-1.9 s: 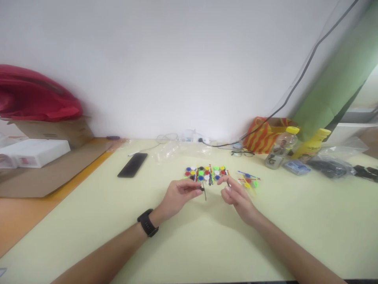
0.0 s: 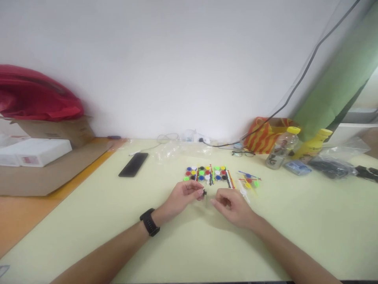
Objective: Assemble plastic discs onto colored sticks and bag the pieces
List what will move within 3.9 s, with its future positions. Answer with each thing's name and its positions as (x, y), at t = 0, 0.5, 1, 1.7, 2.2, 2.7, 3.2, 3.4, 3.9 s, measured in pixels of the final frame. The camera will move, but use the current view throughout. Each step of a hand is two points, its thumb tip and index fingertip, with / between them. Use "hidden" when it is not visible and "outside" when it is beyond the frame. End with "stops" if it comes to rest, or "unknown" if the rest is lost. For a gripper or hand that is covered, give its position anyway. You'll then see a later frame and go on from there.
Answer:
black arrow spinner: (204, 193) (207, 198) (203, 190) (207, 201) (207, 201) (207, 207) (202, 205) stops
blue arrow spinner: (248, 176) (248, 176) (248, 176) (248, 176) (248, 176) (248, 176) (243, 188) (242, 191) (236, 204)
red arrow spinner: (249, 181) (249, 181) (249, 181) (249, 181) (249, 181) (247, 183) (246, 184) (247, 185) (227, 218)
yellow arrow spinner: (248, 186) (248, 186) (248, 186) (248, 186) (248, 186) hidden hidden hidden (230, 218)
white arrow spinner: (244, 192) (244, 192) (244, 192) (244, 192) (244, 192) (244, 192) (242, 196) (248, 202) (237, 230)
left hand: (204, 192)/(204, 190) (206, 197)/(206, 195) (203, 190)/(202, 188) (208, 202)/(207, 199) (203, 200)/(206, 192) (209, 215)/(212, 208) (200, 208)/(204, 209) (198, 208)/(202, 210) (192, 207)/(204, 205)
right hand: (213, 201)/(224, 209) (211, 203)/(213, 204) (216, 200)/(234, 214) (210, 201)/(215, 201) (209, 206)/(211, 207) (238, 175)/(242, 166) (238, 186)/(243, 184) (242, 189)/(245, 188) (230, 227)/(221, 215)

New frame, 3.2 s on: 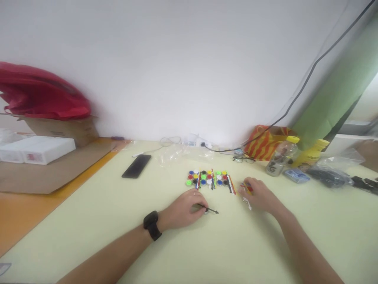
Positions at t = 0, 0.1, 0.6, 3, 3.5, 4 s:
blue arrow spinner: (248, 191) (247, 195) (242, 207) (210, 207) stops
red arrow spinner: (249, 189) (250, 190) (231, 221) (204, 215) stops
yellow arrow spinner: hidden hidden (235, 221) (212, 218) stops
white arrow spinner: (246, 200) (252, 206) (243, 232) (212, 227) stops
clear plastic bag: hidden hidden hidden (231, 150) (241, 139) (212, 150)
left hand: (206, 210)/(209, 211) (204, 210)/(208, 212) (198, 209)/(210, 207) unknown
right hand: (242, 191)/(246, 190) (245, 194)/(248, 194) (234, 231)/(226, 218) (236, 148)/(236, 146) (251, 135)/(249, 134) (234, 141)/(231, 136)

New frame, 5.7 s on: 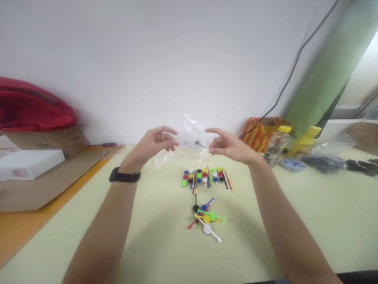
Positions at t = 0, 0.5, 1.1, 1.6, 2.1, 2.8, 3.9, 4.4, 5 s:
clear plastic bag: (192, 134) (193, 148) (199, 157) (204, 158) (202, 153) (199, 153) (194, 143) (195, 145) (189, 143)
left hand: (178, 142)/(177, 134) (200, 153)/(202, 145) (207, 155)/(204, 143) (210, 160)/(208, 160) (198, 145)/(196, 147) (197, 142)/(197, 144) (180, 133)/(178, 137) (179, 135)/(176, 139) (173, 131)/(170, 136)
right hand: (211, 153)/(204, 133) (211, 150)/(203, 139) (212, 150)/(202, 134) (211, 146)/(203, 130) (224, 149)/(187, 147) (228, 168)/(191, 146) (215, 147)/(211, 151) (212, 146)/(215, 150) (209, 146)/(211, 151)

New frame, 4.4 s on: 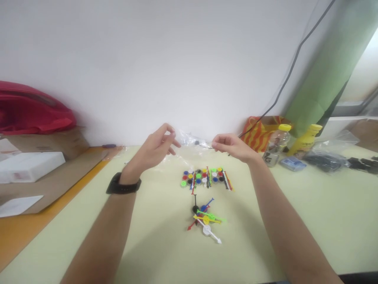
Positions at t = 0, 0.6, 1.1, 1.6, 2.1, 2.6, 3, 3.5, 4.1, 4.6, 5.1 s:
black arrow spinner: (195, 209) (195, 209) (195, 209) (195, 209) (197, 209) (194, 201) (194, 162) (198, 129) (198, 147) (198, 159) (186, 175)
clear plastic bag: (194, 145) (188, 143) (180, 142) (170, 152) (172, 157) (173, 160) (177, 165) (187, 173) stops
left hand: (177, 135)/(175, 139) (172, 131)/(169, 136) (167, 126)/(164, 131) (170, 135)/(169, 138) (170, 144)/(171, 146) (170, 150)/(170, 152) (177, 154)/(178, 158) (191, 162)/(192, 168) (189, 164)/(189, 168) (192, 164)/(194, 169) (192, 164)/(193, 169)
right hand: (212, 146)/(215, 149) (208, 145)/(211, 151) (194, 160)/(197, 163) (202, 185)/(196, 186) (205, 204)/(200, 201) (202, 196)/(199, 196) (204, 161)/(203, 160) (211, 135)/(210, 134) (214, 144)/(205, 146) (211, 155)/(202, 157) (209, 157)/(204, 159)

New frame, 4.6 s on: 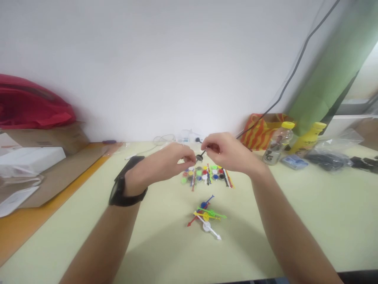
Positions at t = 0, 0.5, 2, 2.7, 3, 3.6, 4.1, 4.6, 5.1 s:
black arrow spinner: (199, 158) (187, 174) (177, 179) (188, 178) (186, 179) (180, 178) (178, 177) (179, 177) (187, 177)
blue arrow spinner: (204, 205) (204, 205) (207, 183) (199, 161) (191, 173) (183, 171) (181, 172) (182, 170) (190, 171)
red arrow spinner: (198, 215) (198, 215) (198, 215) (198, 215) (198, 215) (198, 215) (200, 214) (195, 190) (198, 150)
clear plastic bag: (189, 171) (187, 171) (178, 170) (188, 174) (188, 174) (181, 171) (179, 170) (179, 170) (187, 171)
left hand: (193, 163)/(195, 167) (193, 162)/(193, 167) (183, 162)/(182, 165) (194, 166)/(193, 171) (193, 166)/(193, 170) (186, 161)/(185, 165) (183, 160)/(182, 164) (183, 159)/(182, 163) (188, 164)/(191, 168)
right hand: (213, 153)/(203, 155) (210, 155)/(205, 157) (212, 177)/(212, 184) (207, 155)/(203, 155) (205, 158)/(201, 159) (212, 171)/(212, 170) (212, 208)/(207, 207) (205, 186)/(203, 190) (209, 147)/(204, 149)

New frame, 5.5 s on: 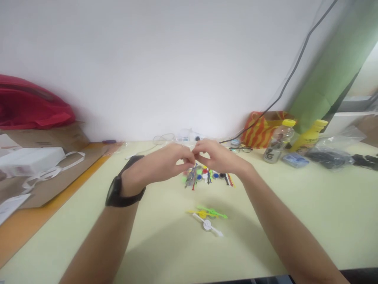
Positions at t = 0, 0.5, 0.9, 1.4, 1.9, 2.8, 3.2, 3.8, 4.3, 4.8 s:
black arrow spinner: (189, 178) (183, 178) (184, 176) (184, 177) (195, 182) (199, 175) (196, 177) (201, 179) (198, 183) (196, 186)
blue arrow spinner: (192, 173) (186, 171) (186, 170) (187, 171) (195, 176) (196, 172) (193, 172) (197, 172) (182, 172) (192, 184)
red arrow spinner: (193, 163) (177, 176) (177, 175) (178, 176) (187, 179) (190, 178) (190, 180) (192, 176) (186, 178) (188, 187)
green arrow spinner: (212, 212) (212, 212) (212, 211) (207, 150) (193, 171) (187, 167) (185, 170) (192, 165) (174, 174) (180, 181)
yellow arrow spinner: (202, 214) (202, 214) (202, 214) (202, 214) (202, 214) (202, 214) (202, 214) (202, 214) (202, 214) (194, 212)
clear plastic bag: (189, 173) (182, 173) (181, 171) (182, 172) (190, 175) (192, 168) (191, 169) (194, 167) (184, 175) (189, 184)
left hand: (193, 166)/(195, 170) (187, 162)/(187, 166) (186, 160)/(186, 165) (185, 161)/(188, 165) (194, 166)/(197, 170) (196, 154)/(197, 158) (196, 156)/(200, 160) (181, 166)/(180, 148) (192, 181)/(191, 173) (194, 180)/(197, 182)
right hand: (198, 158)/(193, 164) (210, 176)/(208, 178) (205, 207)/(197, 209) (218, 142)/(215, 140) (200, 157)/(193, 160) (198, 151)/(191, 138) (201, 162)/(192, 156) (199, 161)/(201, 165) (201, 193)/(201, 189) (203, 213)/(197, 216)

